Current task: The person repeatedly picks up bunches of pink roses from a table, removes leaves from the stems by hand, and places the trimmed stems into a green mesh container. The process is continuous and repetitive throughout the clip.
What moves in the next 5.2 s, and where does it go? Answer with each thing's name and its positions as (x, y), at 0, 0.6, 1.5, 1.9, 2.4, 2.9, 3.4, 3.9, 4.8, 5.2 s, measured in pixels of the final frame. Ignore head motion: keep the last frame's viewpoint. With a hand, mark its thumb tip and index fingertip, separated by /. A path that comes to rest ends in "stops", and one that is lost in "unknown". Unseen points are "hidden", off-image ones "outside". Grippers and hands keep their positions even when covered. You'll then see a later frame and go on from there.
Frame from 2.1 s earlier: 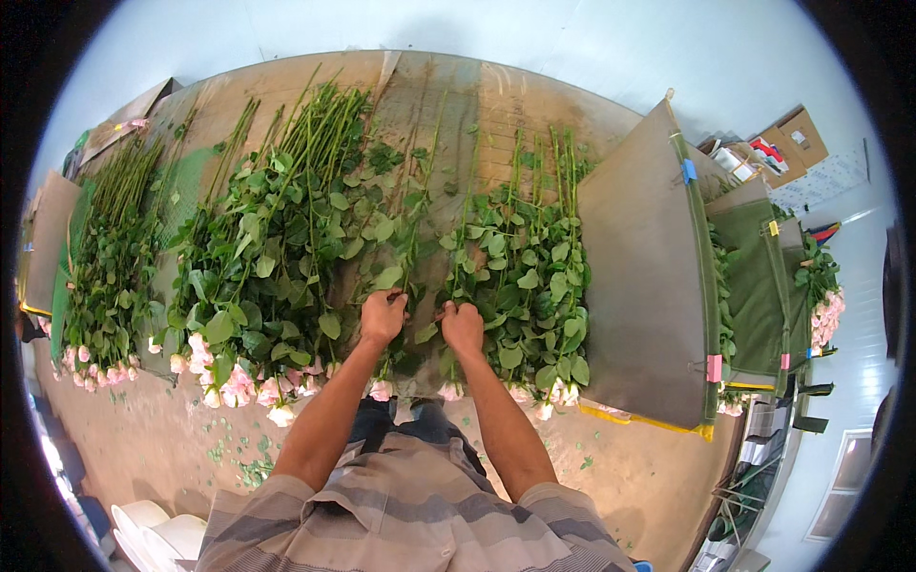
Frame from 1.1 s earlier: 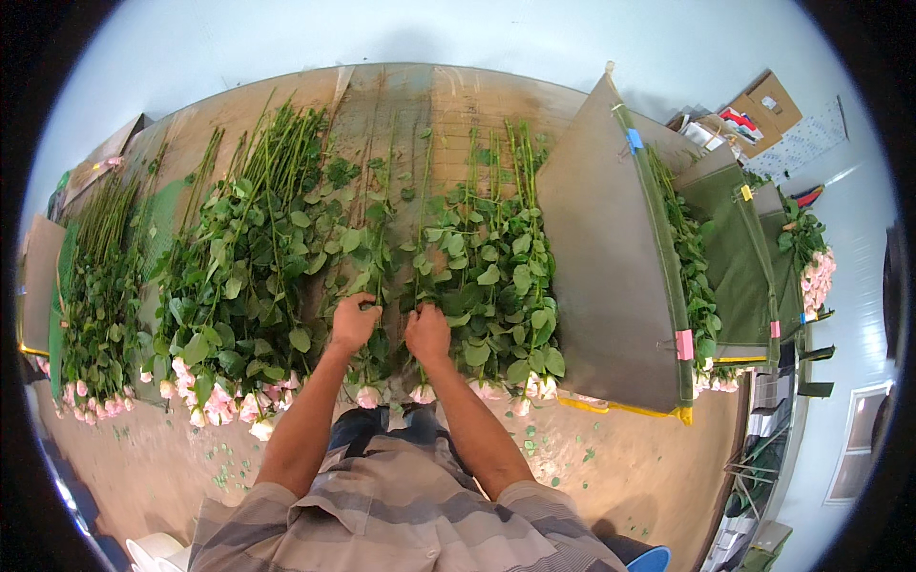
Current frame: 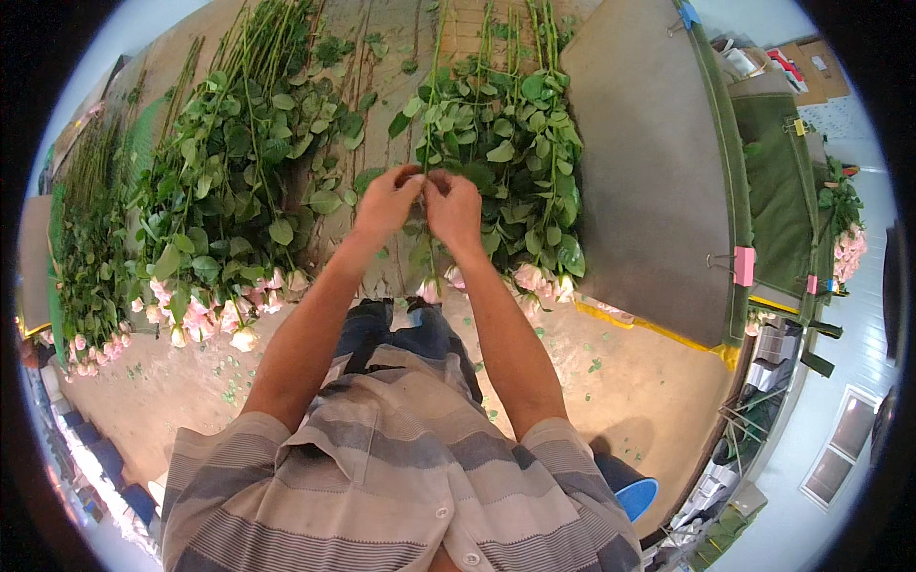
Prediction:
pink rose with leafy stem: (428, 150) (504, 139) (518, 133) (810, 218) hidden hidden hidden hidden hidden hidden
small bunch of pink roses: hidden hidden hidden (498, 144) (484, 139) (476, 140) (457, 147) stops
leafy bunch of pink roses: hidden hidden hidden hidden hidden hidden hidden (251, 144) (241, 176) (341, 156)
left hand: (417, 176)/(415, 172) (438, 195)/(426, 181) (471, 244)/(476, 222) (484, 190)/(458, 151) (488, 194)/(468, 148) (466, 180)/(435, 151) (463, 193)/(435, 159) (326, 193)/(304, 166) (260, 207)/(259, 211) (371, 217)/(366, 194)
right hand: (428, 182)/(431, 182) (497, 178)/(516, 167) (533, 236)/(533, 224) (802, 264)/(794, 260) (748, 356)/(749, 342) (500, 201)/(509, 177) (523, 207)/(523, 183) (422, 213)/(426, 188) (322, 184)/(325, 180) (388, 175)/(393, 180)

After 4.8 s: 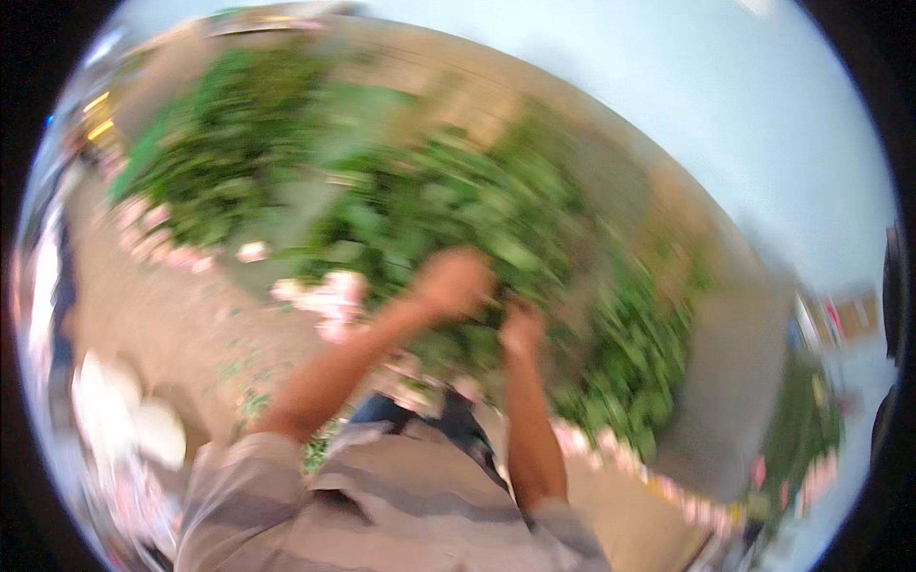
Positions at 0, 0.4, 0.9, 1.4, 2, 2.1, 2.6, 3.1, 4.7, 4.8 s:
leafy bunch of pink roses: (479, 250) (540, 291) (476, 248) (491, 236) (558, 293) (556, 290) (558, 290) (551, 293) (566, 287) (566, 287)
long-stemmed rose: hidden hidden hidden hidden hidden hidden hidden hidden (814, 471) (783, 461)
left hand: (488, 295)/(481, 295) (543, 357)/(545, 336) (451, 274)/(453, 232) (434, 234)/(434, 181) (526, 304)/(511, 286) (519, 297)/(506, 294) (498, 273)/(486, 257) (521, 307)/(516, 310) (512, 328)/(505, 290) (508, 331)/(509, 288)
right hand: (522, 305)/(520, 302) (552, 325)/(546, 327) (499, 302)/(513, 292) (513, 276)/(512, 282) (553, 302)/(535, 301) (542, 304)/(531, 304) (561, 303)/(557, 310) (563, 293)/(549, 294) (789, 503)/(794, 498) (764, 491)/(772, 489)

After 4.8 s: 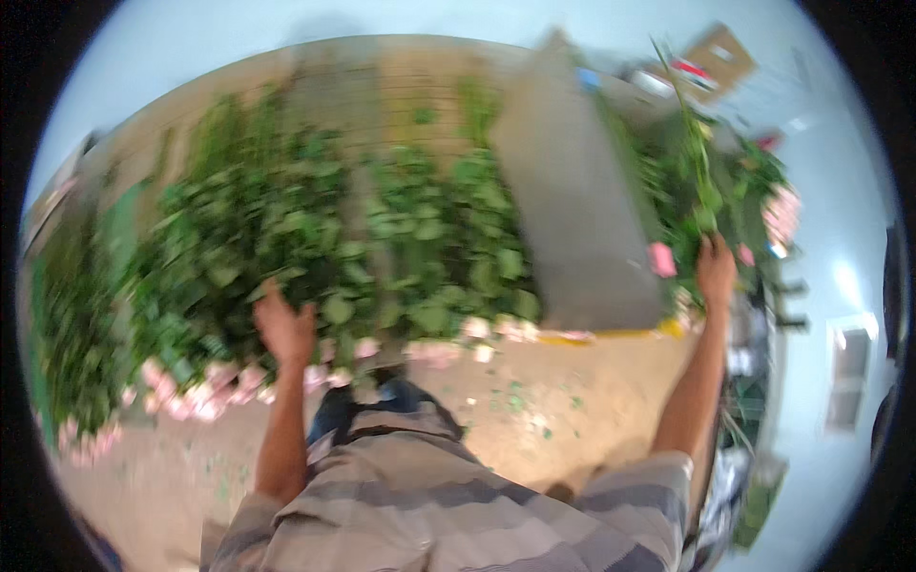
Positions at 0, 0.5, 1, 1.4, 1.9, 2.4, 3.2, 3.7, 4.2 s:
pink rose with leafy stem: hidden (323, 257) (359, 241) (374, 227) (393, 224) hidden hidden hidden hidden
pale pink rose with leafy stem: hidden hidden (325, 245) (325, 245) (358, 228) stops
left hand: (302, 308)/(267, 280) (272, 307)/(243, 285) (267, 311)/(238, 294) (339, 306)/(321, 276) (334, 315)/(326, 292) (346, 307)/(339, 289) (336, 304)/(332, 296) (338, 302)/(334, 296) (323, 314)/(324, 296)
right hand: (706, 238)/(715, 228) (358, 298)/(367, 280) (360, 257)/(361, 247) (366, 256)/(372, 246) (361, 259)/(366, 250) (364, 258)/(371, 255) (363, 260)/(369, 263) (360, 261)/(368, 261) (360, 260)/(365, 255)

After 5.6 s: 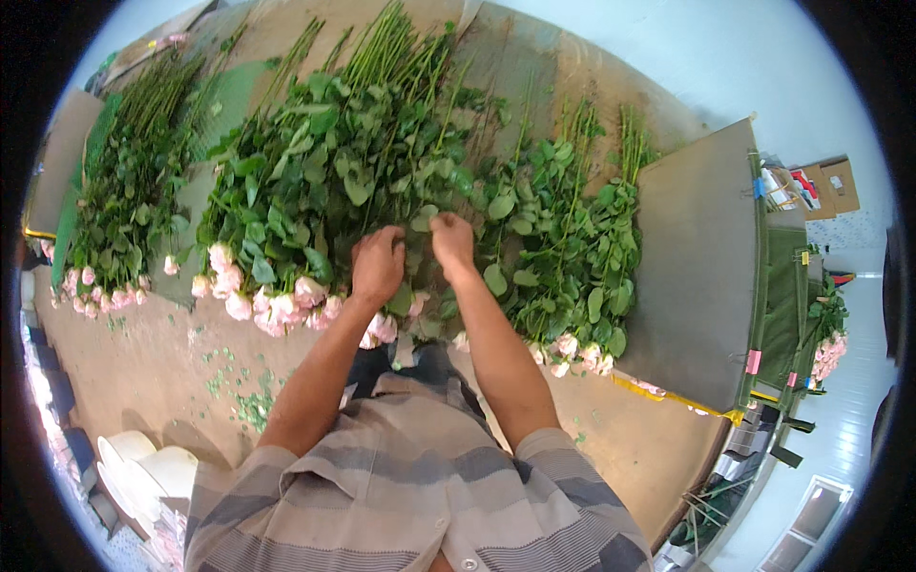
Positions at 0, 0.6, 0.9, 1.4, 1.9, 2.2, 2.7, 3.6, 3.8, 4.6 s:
pink rose with broad leaves: (437, 186) (464, 201) (464, 205) (465, 203) (451, 205) (520, 217) (557, 227) hidden hidden hidden
pink rose with leafy stem: hidden hidden hidden (401, 185) (395, 193) (398, 193) (429, 205) (474, 219) (475, 222) (474, 207)
pale pink rose with broad leaves: hidden hidden hidden hidden hidden hidden hidden (396, 178) (411, 178) (436, 193)
left hand: (399, 245)/(401, 231) (425, 250)/(422, 236) (406, 249)/(398, 224) (390, 237)/(383, 215) (390, 233)/(385, 217) (386, 229)/(381, 216) (427, 244)/(420, 227) (385, 224)/(380, 211) (404, 214)/(398, 200) (419, 239)/(418, 219)
right hand: (430, 218)/(433, 220) (465, 232)/(459, 240) (457, 242)/(451, 249) (459, 239)/(456, 239) (441, 242)/(448, 240) (527, 253)/(525, 246) (469, 230)/(474, 221) (481, 208)/(494, 212) (482, 214)/(498, 217) (456, 232)/(465, 223)

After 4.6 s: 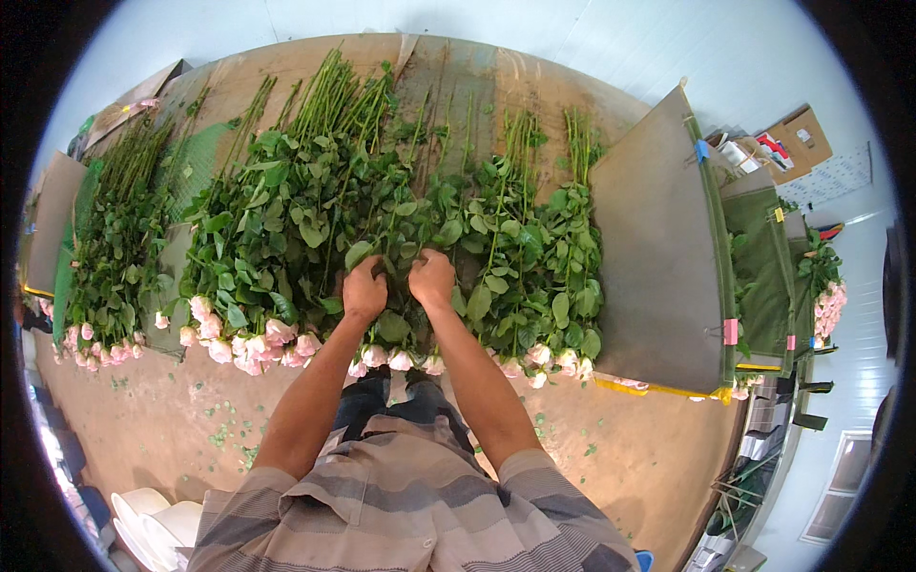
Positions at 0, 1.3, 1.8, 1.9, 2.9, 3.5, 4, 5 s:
pink rose with leafy stem: (429, 236) (733, 278) hidden hidden hidden hidden hidden hidden
pale pink rose with broad leaves: (389, 229) (428, 236) (419, 241) (440, 239) (501, 234) (511, 233) (442, 232) (521, 241)
cream-pink rose with long stem: hidden hidden hidden hidden (357, 239) (357, 239) (357, 239) (348, 219)
left hand: (381, 274)/(379, 256) (416, 282)/(413, 266) (411, 279)/(407, 264) (429, 275)/(422, 260) (341, 292)/(325, 269) (344, 280)/(333, 261) stops
right hand: (416, 263)/(424, 253) (718, 325)/(727, 316) (745, 463)/(755, 449) (699, 478)/(710, 461) (403, 291)/(405, 277) (510, 256)/(526, 246) (434, 257)/(449, 251) (519, 273)/(539, 264)

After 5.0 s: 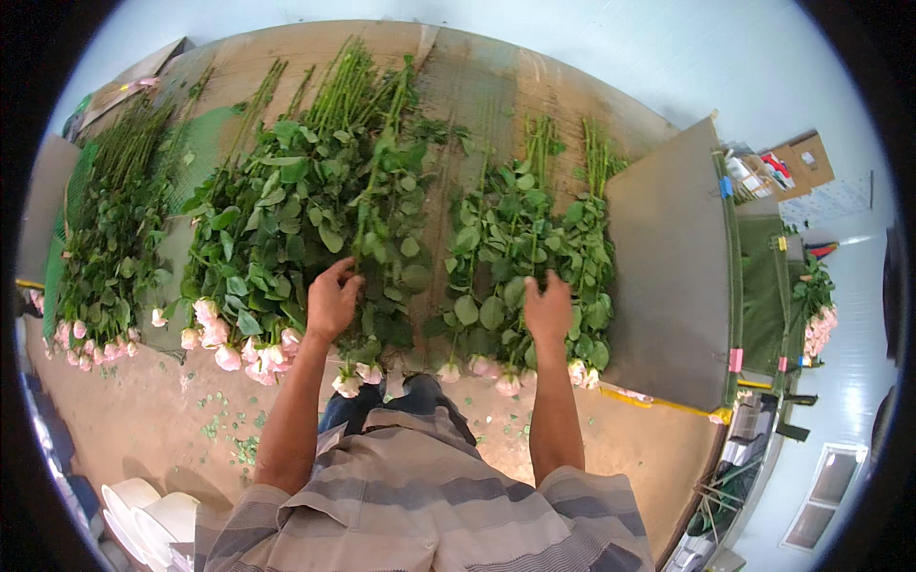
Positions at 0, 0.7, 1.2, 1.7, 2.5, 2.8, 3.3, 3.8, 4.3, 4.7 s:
cream-pink rose with long stem: (368, 222) (432, 243) (451, 253) (450, 242) (450, 242) (450, 242) (450, 242) hidden hidden hidden
long rose with a yellow leaf: hidden (391, 234) (391, 234) (391, 234) (486, 219) (547, 252) (613, 264) (779, 288) hidden hidden
left hand: (357, 277)/(351, 260) (427, 273)/(417, 258) (452, 278)/(437, 264) (380, 290)/(368, 272) (388, 284)/(390, 273) (383, 309)/(386, 301) (387, 310)/(390, 300) (373, 273)/(373, 258) (303, 246)/(281, 218) (305, 242)/(293, 213)
right hand: (534, 282)/(552, 273) (433, 284)/(442, 270) (483, 280)/(485, 270) (393, 274)/(402, 261) (476, 244)/(471, 239) (544, 264)/(539, 262) (603, 297)/(593, 288) (768, 314)/(768, 315) (413, 307)/(413, 289) (326, 226)/(342, 241)

